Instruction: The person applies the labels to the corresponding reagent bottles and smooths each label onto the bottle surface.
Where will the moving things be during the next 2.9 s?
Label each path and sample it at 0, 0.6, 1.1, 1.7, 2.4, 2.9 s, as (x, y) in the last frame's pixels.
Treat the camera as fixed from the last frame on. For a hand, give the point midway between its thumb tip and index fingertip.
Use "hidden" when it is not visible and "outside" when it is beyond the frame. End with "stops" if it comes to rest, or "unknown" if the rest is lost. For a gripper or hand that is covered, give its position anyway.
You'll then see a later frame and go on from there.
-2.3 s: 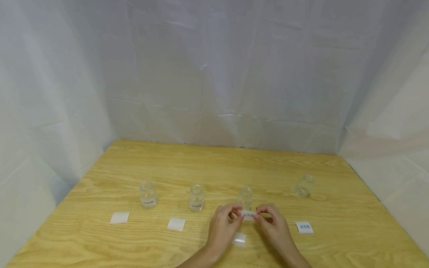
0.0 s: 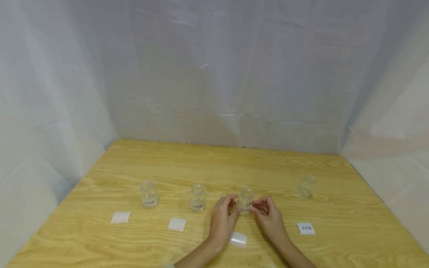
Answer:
left hand: (234, 201) (238, 198) (237, 199) (237, 201) (236, 199) (244, 192)
right hand: (247, 203) (243, 199) (245, 201) (242, 203) (245, 203) (267, 193)

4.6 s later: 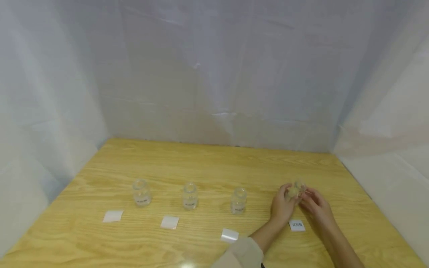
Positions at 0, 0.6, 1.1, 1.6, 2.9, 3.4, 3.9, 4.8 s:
small clear glass bottle: (295, 192) (293, 199) (293, 203) stops
white printed label: (297, 225) (297, 225) (297, 225) (297, 225) (297, 227) (296, 227) (298, 229) (281, 220)
white label backing paper: hidden hidden hidden hidden (297, 227) (296, 227) (298, 229) (280, 221)
left hand: (286, 188) (285, 195) (284, 199) (285, 199) (283, 223) (283, 224) (284, 225) (268, 215)
right hand: (294, 188) (293, 197) (291, 199) (292, 200) (290, 222) (290, 223) (292, 224) (277, 216)

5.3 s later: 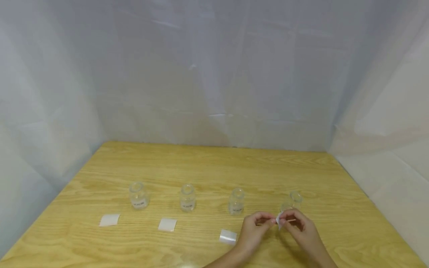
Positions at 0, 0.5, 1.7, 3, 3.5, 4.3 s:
white printed label: (279, 220) (278, 215) (299, 209) (291, 213) stops
white label backing paper: (278, 221) (276, 218) (277, 219) (280, 244) stops
left hand: (268, 216) (268, 217) (261, 215) (264, 219) (284, 217) (279, 214)
right hand: (272, 215) (271, 217) (297, 206) (290, 209) (284, 212) (286, 209)

